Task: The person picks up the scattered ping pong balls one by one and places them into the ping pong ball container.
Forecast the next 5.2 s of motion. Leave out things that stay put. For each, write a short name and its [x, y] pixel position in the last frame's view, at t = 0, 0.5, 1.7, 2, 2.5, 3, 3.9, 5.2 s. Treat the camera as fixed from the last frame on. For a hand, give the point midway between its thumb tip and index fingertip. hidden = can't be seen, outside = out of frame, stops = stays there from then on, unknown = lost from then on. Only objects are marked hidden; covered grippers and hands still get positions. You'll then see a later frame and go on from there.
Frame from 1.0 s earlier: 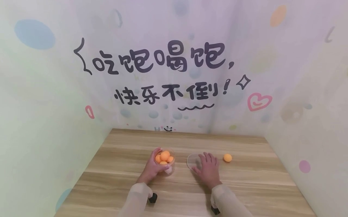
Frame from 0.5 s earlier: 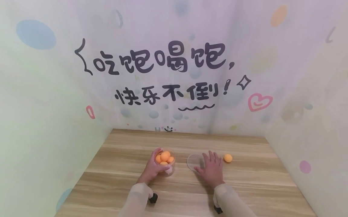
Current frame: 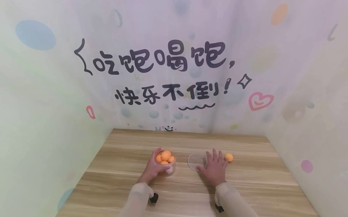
orange ping pong ball: [229, 158] [229, 158] hidden hidden hidden hidden hidden [209, 158]
right hand: [202, 159] [205, 158] [212, 155] [214, 156] [216, 158] [216, 160] [213, 158] [206, 156]

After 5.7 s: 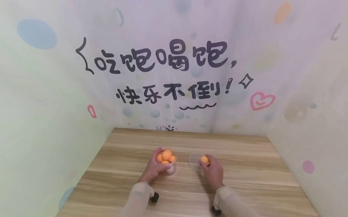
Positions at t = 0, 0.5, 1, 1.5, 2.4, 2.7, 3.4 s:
orange ping pong ball: [204, 160] [197, 163] [193, 163] [185, 161] [174, 159] [173, 157] [170, 157]
right hand: [201, 158] [194, 161] [189, 161] [182, 160] [172, 157] stops

